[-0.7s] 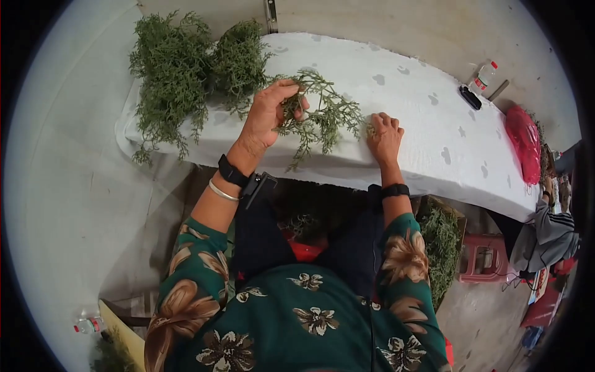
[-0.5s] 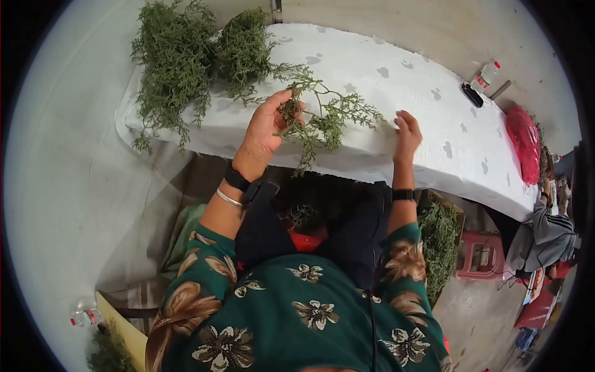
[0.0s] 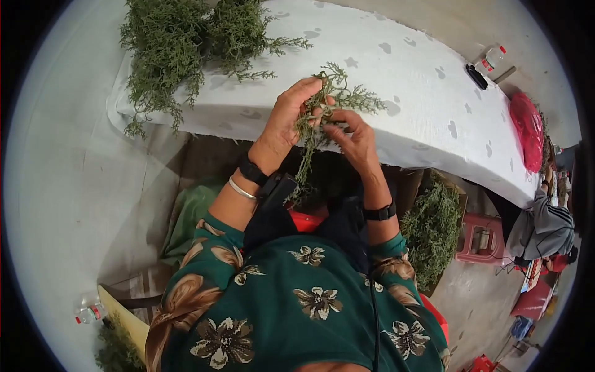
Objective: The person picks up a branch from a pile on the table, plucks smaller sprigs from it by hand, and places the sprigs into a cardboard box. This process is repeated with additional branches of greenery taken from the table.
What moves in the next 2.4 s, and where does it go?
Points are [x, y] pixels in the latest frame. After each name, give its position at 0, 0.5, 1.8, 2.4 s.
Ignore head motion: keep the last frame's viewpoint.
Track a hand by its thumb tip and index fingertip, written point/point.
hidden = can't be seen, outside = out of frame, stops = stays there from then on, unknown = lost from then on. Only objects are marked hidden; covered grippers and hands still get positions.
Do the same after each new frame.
green leafy branch: [331, 99] [346, 101] [311, 81] [317, 80]
small green sprig: hidden hidden [330, 135] [369, 125]
left hand: [316, 84]/[324, 84] [339, 127]/[344, 126] [312, 92]/[320, 100] [288, 82]/[290, 102]
right hand: [332, 126]/[335, 115] [364, 111]/[365, 103] [323, 137]/[321, 153] [355, 120]/[353, 109]

